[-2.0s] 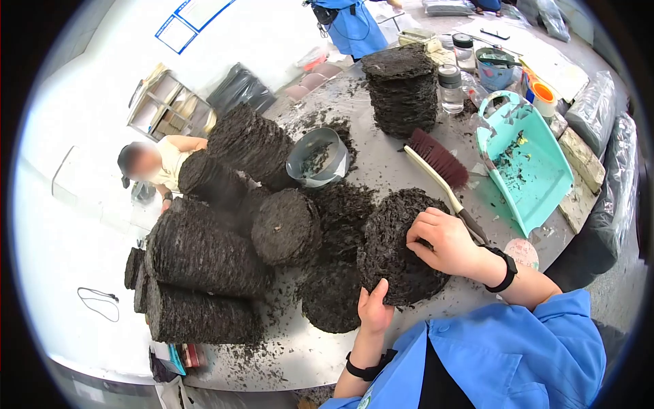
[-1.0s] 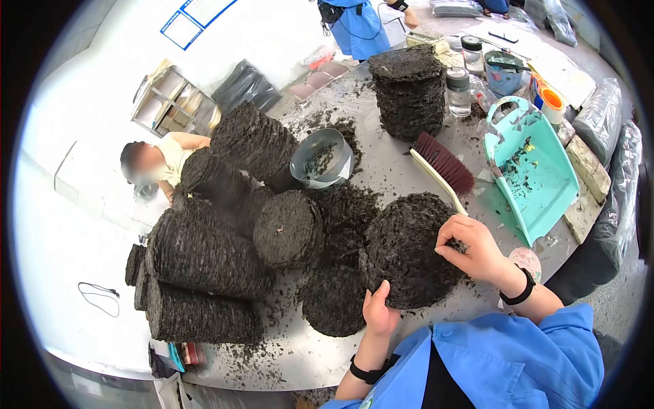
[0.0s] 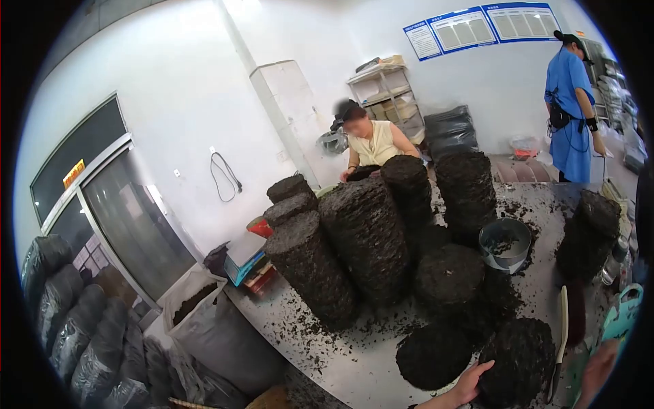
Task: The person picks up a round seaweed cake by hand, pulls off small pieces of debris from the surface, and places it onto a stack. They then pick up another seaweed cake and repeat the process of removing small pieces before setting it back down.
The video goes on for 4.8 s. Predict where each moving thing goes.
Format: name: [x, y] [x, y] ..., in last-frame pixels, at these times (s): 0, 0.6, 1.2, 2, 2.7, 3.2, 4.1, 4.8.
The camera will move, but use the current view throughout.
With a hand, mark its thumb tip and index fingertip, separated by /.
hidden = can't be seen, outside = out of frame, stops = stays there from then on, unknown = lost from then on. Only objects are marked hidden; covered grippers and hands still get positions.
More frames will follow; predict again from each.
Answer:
round dark seaweed cake: [516, 363] [516, 352] [528, 347] [526, 352] [531, 354] [527, 343] [532, 333] [527, 333]
left hand: [491, 362]/[500, 358] [488, 357]/[496, 352] [492, 365]/[500, 349] [492, 361]/[499, 344] [495, 374]/[502, 355] [493, 346]/[504, 338] [481, 337]/[491, 324] [487, 349]/[487, 328]

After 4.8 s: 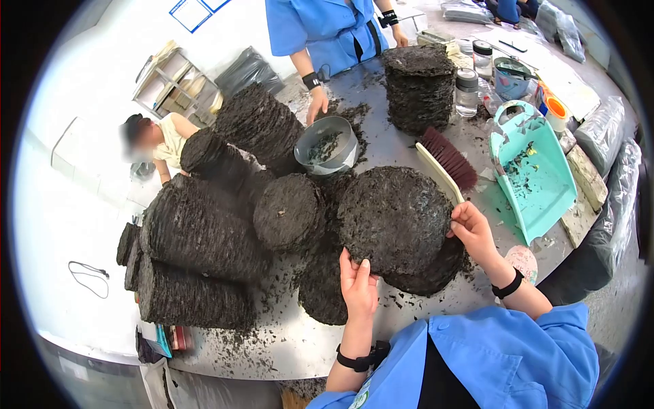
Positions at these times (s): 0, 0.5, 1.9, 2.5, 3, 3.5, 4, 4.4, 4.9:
round dark seaweed cake: [394, 220] [322, 296] [330, 286] [323, 290] [323, 290] [323, 290] [323, 290] hidden hidden
round dark seaweed cake: [429, 270] [429, 270] [429, 270] [424, 234] [380, 204] [385, 217] [366, 239] [337, 287] [337, 287]
round dark seaweed cake: hidden hidden hidden hidden [428, 243] [428, 243] [428, 243] [428, 243] [428, 224]
left hand: [365, 259]/[350, 240] [300, 321]/[287, 310] [364, 299]/[351, 281] [428, 291]/[412, 245] [356, 250]/[353, 227] [337, 250]/[350, 235] [323, 272]/[330, 257] [315, 292]/[290, 280] [426, 291]/[423, 255]
right hand: [453, 223]/[455, 215] [463, 230]/[463, 226] [518, 200]/[515, 200] [469, 234]/[460, 220] [468, 227]/[463, 213] [434, 229]/[442, 221] [445, 230]/[448, 223] [470, 225]/[466, 216] [467, 233]/[460, 214]

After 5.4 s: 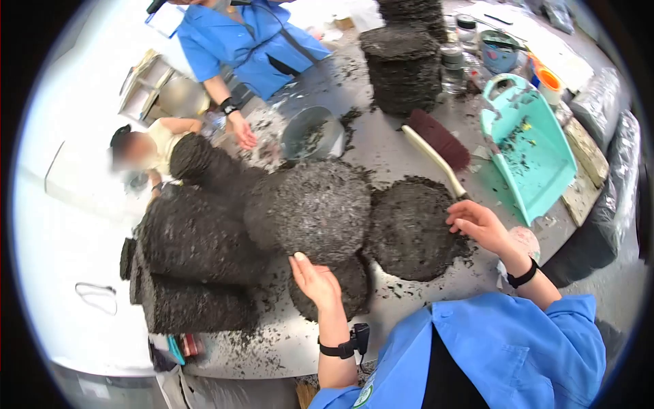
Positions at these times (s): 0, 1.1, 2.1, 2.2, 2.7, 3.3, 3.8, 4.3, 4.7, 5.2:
round dark seaweed cake: [320, 212] [414, 220] [420, 225] [420, 225] [411, 224] [328, 280] [324, 275] stops
round dark seaweed cake: [415, 229] [415, 229] [415, 229] [415, 229] [415, 229] [415, 229] [413, 230] [370, 206] [333, 231] [385, 236]
left hand: [295, 257]/[298, 247] [397, 257]/[385, 240] [400, 259]/[391, 242] [400, 258]/[391, 242] [396, 256]/[385, 241] [303, 305]/[273, 300] [424, 285]/[410, 244] [364, 260]/[353, 237] [302, 270]/[311, 256] [336, 272]/[346, 255]
right hand: [459, 220]/[451, 211] [415, 243]/[413, 232] [418, 244]/[420, 235] [417, 246]/[419, 236] [429, 221]/[427, 217] [492, 200]/[493, 190] [464, 225]/[459, 207] [464, 225]/[458, 201] [464, 224]/[457, 207] [438, 221]/[440, 197]

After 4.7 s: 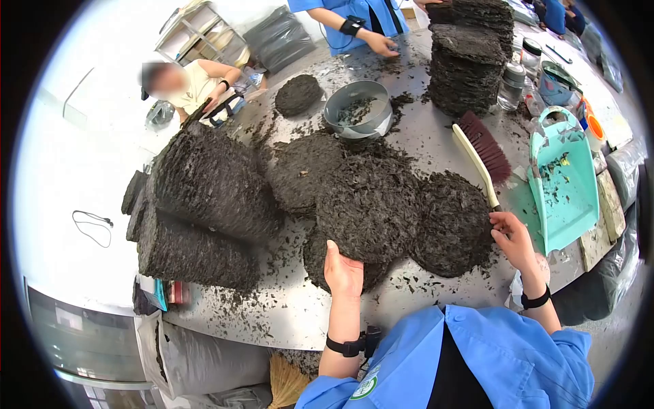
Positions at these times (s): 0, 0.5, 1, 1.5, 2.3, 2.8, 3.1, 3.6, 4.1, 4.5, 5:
round dark seaweed cake: [368, 208] [418, 226] [437, 242] [443, 245] [340, 248] [353, 249] [353, 249] [353, 249] hidden hidden hidden
round dark seaweed cake: [450, 224] [450, 224] [450, 224] [450, 224] [450, 224] [450, 224] [449, 225] [370, 203] [342, 243] [340, 245] [348, 242]
left hand: [328, 240]/[339, 227] [364, 249]/[376, 235] [404, 232]/[401, 213] [411, 242]/[410, 224] [302, 250]/[294, 240] [444, 277]/[442, 231] [442, 278]/[451, 242] [328, 237]/[338, 221] [302, 275]/[278, 265] [439, 284]/[434, 256] [308, 270]/[296, 261]
right hand: [495, 235]/[493, 217] [479, 224]/[486, 200] [469, 216]/[474, 199] [441, 239]/[443, 232] [569, 211]/[570, 194] [495, 234]/[495, 213] [496, 233]/[494, 212] [493, 236]/[492, 217] [493, 233]/[494, 216] [494, 236]/[493, 217] [421, 276]/[409, 254]

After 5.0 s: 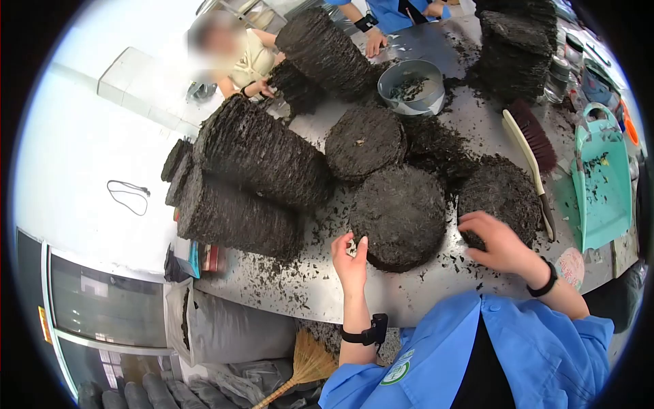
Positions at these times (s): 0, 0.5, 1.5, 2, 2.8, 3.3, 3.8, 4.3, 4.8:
round dark seaweed cake: [398, 216] [416, 193] [504, 186] [514, 195] [505, 194] [512, 203] [498, 217] [500, 217] [490, 189]
left hand: [357, 240]/[346, 230] [422, 231]/[416, 218] [486, 221]/[483, 212] [493, 220]/[492, 212] [479, 228]/[478, 219] [478, 226]/[474, 204] [465, 232]/[465, 212] [468, 230]/[466, 214] [452, 214]/[455, 195]
right hand: [472, 252]/[464, 228] [467, 257]/[462, 239] [512, 217]/[514, 211] [548, 231]/[550, 224] [554, 226]/[556, 225] [550, 213]/[549, 184] [485, 219]/[487, 212] [488, 219]/[491, 216] [606, 185]/[609, 175]

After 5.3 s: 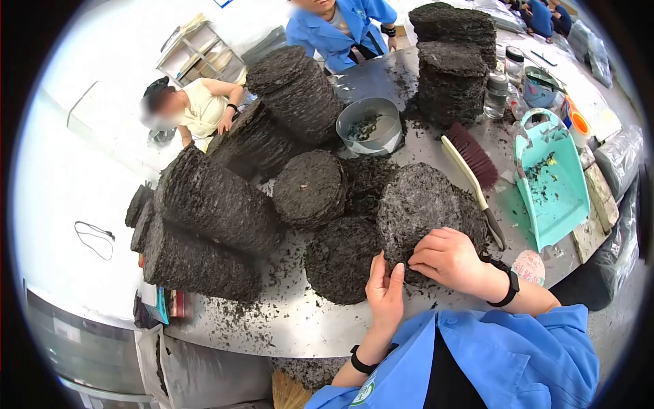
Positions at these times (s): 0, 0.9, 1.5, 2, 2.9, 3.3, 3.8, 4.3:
round dark seaweed cake: [419, 219] [407, 221] [420, 225] [336, 253] stops
left hand: [398, 265]/[389, 245] [381, 259]/[371, 242] [400, 267]/[387, 251] [290, 284]/[271, 275] [428, 277]/[423, 251] [425, 280]/[424, 254] [459, 273]/[449, 237] [452, 275]/[454, 244]
right hand: [416, 267]/[416, 261] [446, 264]/[448, 254] [417, 266]/[417, 262] [560, 201]/[558, 187] [443, 264]/[444, 264] [469, 258]/[470, 258] [510, 228]/[514, 207] [485, 250]/[486, 230]

